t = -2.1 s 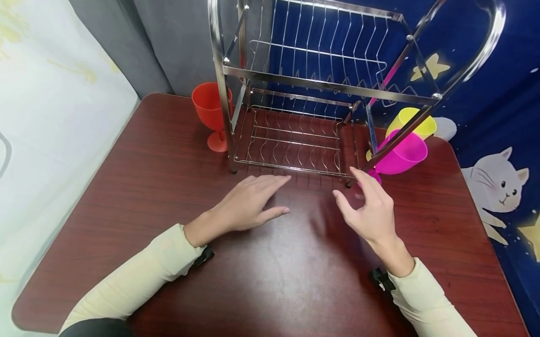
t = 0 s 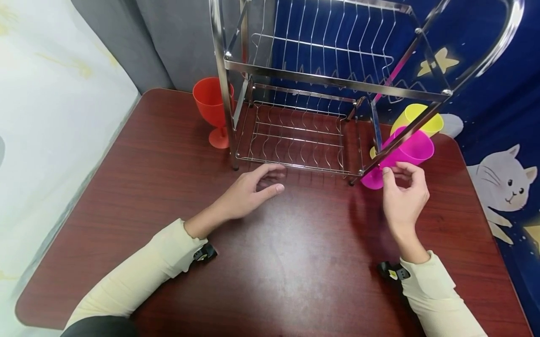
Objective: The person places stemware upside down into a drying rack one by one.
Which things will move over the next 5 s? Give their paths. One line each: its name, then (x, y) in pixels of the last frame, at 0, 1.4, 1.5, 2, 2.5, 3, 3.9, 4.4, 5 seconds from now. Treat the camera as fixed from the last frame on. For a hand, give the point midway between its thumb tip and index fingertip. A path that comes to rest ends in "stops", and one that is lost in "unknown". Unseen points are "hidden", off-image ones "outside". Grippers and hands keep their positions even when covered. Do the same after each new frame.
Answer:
pink plastic goblet: (404, 153) (404, 153) (404, 153) (404, 152) (404, 153) (403, 154) (409, 165) (411, 167) (404, 171)
right hand: (388, 165) (408, 160) (409, 159) (405, 156) (405, 153) (405, 153) (418, 161) (423, 167) (411, 171)

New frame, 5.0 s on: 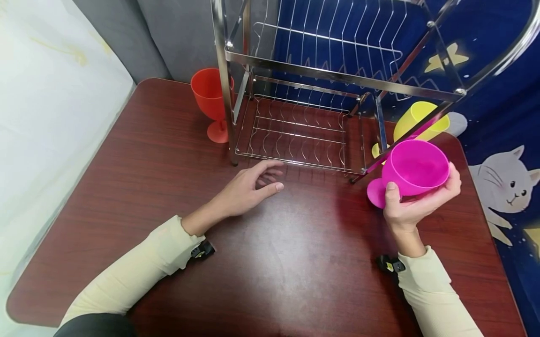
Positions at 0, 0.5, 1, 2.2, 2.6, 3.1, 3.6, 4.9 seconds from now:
pink plastic goblet: (411, 172) (388, 177) (364, 178) (326, 181) (320, 183) (317, 183) (316, 184) (313, 173)
left hand: (278, 175) (277, 173) (275, 170) (286, 179) (289, 180) (294, 181) (294, 182) (289, 168)
right hand: (418, 173) (387, 178) (363, 186) (312, 187) (305, 187) (299, 186) (298, 187) (302, 190)

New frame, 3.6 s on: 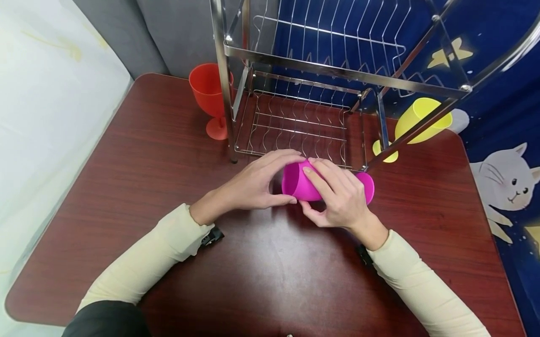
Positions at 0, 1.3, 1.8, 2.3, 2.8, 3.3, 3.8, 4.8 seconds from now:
pink plastic goblet: (317, 183) (314, 171) (314, 164) (314, 155) (312, 151) (312, 152) (315, 155) (322, 159)
left hand: (294, 180) (290, 166) (285, 159) (280, 151) (278, 146) (276, 144) (280, 144) (284, 148)
right hand: (299, 185) (303, 188) (306, 192) (310, 189) (319, 177) (326, 167) (326, 160) (329, 159)

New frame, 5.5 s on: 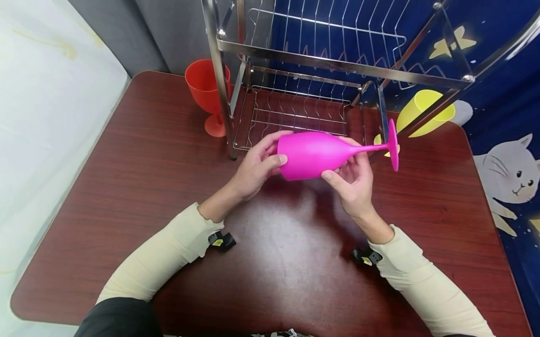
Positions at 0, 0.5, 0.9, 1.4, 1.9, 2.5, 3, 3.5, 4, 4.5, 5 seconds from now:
pink plastic goblet: (322, 154) (326, 154) (332, 151) (336, 149) (342, 142) (347, 139) (347, 136) (348, 132) (349, 131) (349, 125) (346, 123)
left hand: (285, 144) (284, 142) (281, 140) (281, 140) (266, 136) (242, 121) (221, 103) (220, 92) (219, 86) stops
right hand: (328, 154) (332, 151) (338, 148) (339, 147) (344, 143) (346, 140) (348, 141) (348, 137) (348, 134) (345, 127) (341, 123)

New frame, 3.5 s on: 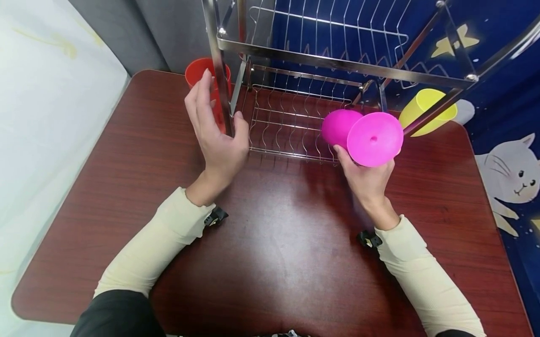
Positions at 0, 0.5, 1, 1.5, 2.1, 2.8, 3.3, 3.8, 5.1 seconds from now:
pink plastic goblet: (349, 131) (350, 130) (350, 125) (347, 123) stops
right hand: (350, 137) (349, 134) (346, 126) (342, 122) (342, 116) (343, 113) stops

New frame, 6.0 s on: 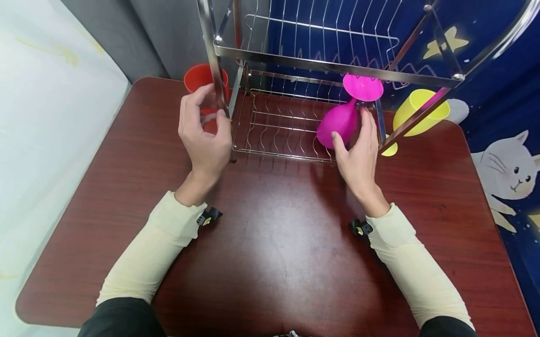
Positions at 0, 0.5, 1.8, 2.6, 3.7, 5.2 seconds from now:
left hand: (210, 96) (213, 107) (270, 137) (278, 148) (282, 158) (282, 160)
right hand: (344, 118) (346, 125) (392, 136) (429, 127) (428, 111) (423, 110)

